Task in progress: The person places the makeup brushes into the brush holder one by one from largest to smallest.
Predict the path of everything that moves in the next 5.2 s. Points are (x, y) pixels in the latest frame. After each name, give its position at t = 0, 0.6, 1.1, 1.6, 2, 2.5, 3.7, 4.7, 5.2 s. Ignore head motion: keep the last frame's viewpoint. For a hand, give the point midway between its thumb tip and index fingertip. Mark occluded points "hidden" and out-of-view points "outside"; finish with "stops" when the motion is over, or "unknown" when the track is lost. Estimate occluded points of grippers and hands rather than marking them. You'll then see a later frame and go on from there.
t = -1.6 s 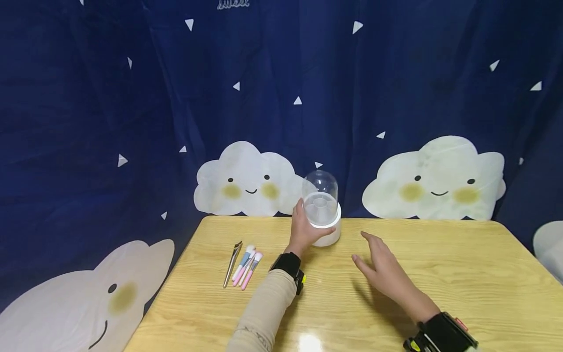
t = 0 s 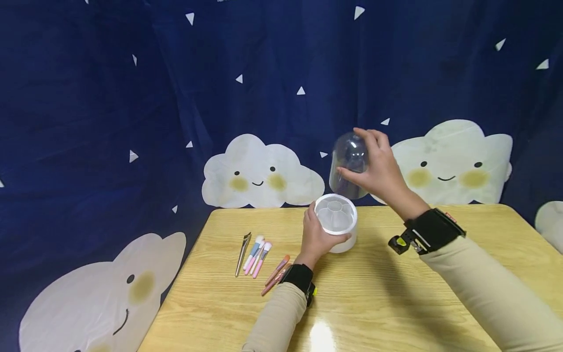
clear dome lid: (350, 166) (388, 208) (385, 217) (385, 217) (385, 218) stops
gold makeup brush: (243, 253) (243, 253) (243, 253) (243, 253) (243, 253) (243, 253) (248, 239) (306, 222) (336, 227)
left hand: (334, 217) (333, 218) (333, 218) (333, 217) (332, 216) (299, 220) (251, 245) (310, 229) (337, 235)
right hand: (350, 152) (386, 190) (383, 204) (383, 204) (384, 204) (384, 203) (393, 217) (354, 225) (338, 226)

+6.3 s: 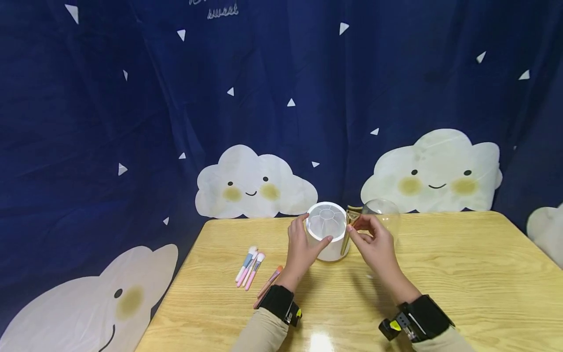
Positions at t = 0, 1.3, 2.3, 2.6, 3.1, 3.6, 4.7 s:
gold makeup brush: (349, 230) (346, 204) (330, 198) (330, 201) (330, 208) (334, 206) (329, 211)
right hand: (352, 224) (351, 200) (334, 194) (333, 199) (333, 207) (338, 205) (334, 213)

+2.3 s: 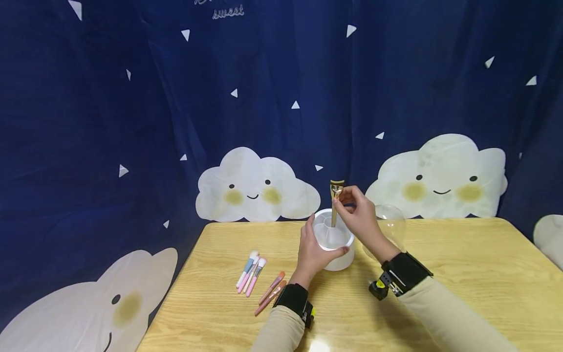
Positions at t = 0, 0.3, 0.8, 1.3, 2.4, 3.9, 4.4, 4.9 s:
gold makeup brush: (335, 202) (335, 205) (335, 213) (339, 211) (334, 216) (330, 220) stops
right hand: (339, 198) (338, 203) (338, 211) (343, 210) (338, 217) (340, 215) (340, 214) (349, 217)

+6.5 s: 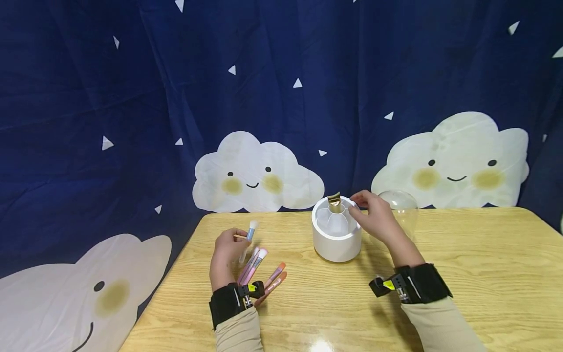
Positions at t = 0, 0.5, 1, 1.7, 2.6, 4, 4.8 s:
blue and pink makeup brush: (248, 241) (265, 220) (284, 208) (326, 205) (339, 199) (353, 201) (351, 204)
left hand: (251, 239) (269, 219) (290, 207) (329, 205) (335, 205) (333, 220) (332, 220)
right hand: (354, 203) (354, 203) (355, 202) (338, 201) (341, 202) (357, 199) (354, 204)

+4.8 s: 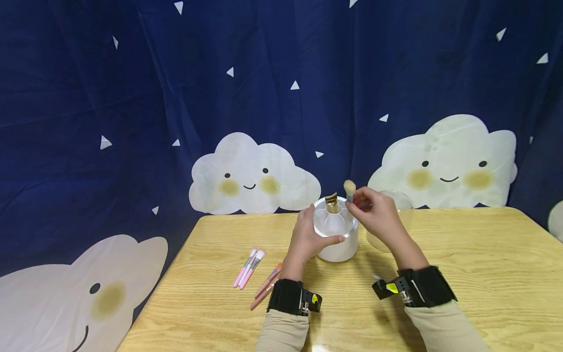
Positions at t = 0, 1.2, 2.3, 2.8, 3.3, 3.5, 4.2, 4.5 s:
blue and pink makeup brush: (349, 203) (348, 211) (347, 221) stops
right hand: (351, 203) (350, 215) stops

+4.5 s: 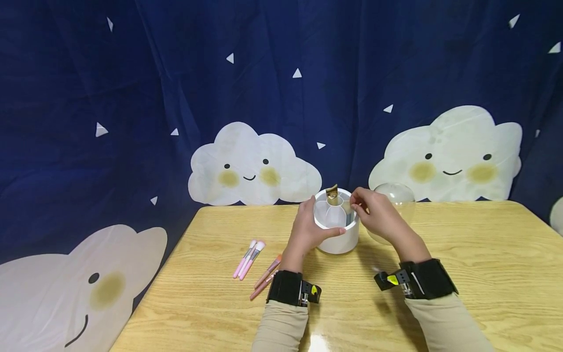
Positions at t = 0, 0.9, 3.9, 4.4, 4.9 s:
pink makeup brush with silver ferrule: (252, 260) (252, 260) (254, 256) (255, 238) (267, 224)
left hand: (330, 212) (331, 214) (255, 258) (258, 240) (269, 225)

